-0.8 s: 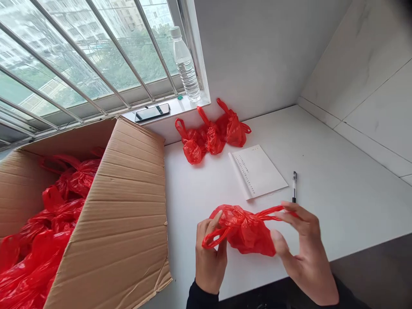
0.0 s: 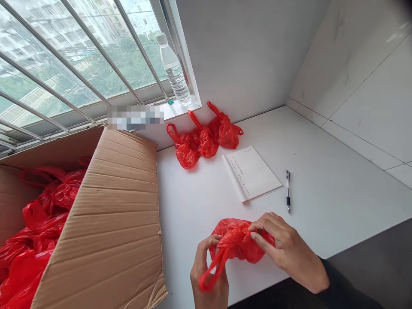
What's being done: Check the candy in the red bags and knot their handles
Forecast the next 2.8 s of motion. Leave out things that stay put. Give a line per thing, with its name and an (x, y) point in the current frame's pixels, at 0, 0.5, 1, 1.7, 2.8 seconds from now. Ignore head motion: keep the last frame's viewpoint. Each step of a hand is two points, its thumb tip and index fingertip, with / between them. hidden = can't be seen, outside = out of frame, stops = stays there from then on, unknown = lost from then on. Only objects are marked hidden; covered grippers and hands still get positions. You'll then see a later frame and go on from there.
left hand: (217, 251)/(217, 245) (225, 242)/(222, 223) (225, 244)/(218, 225) (208, 253)/(205, 255) (213, 264)/(216, 265)
right hand: (256, 233)/(251, 235) (257, 233)/(255, 217) (262, 228)/(260, 219) (288, 246)/(290, 238) (244, 241)/(240, 241)

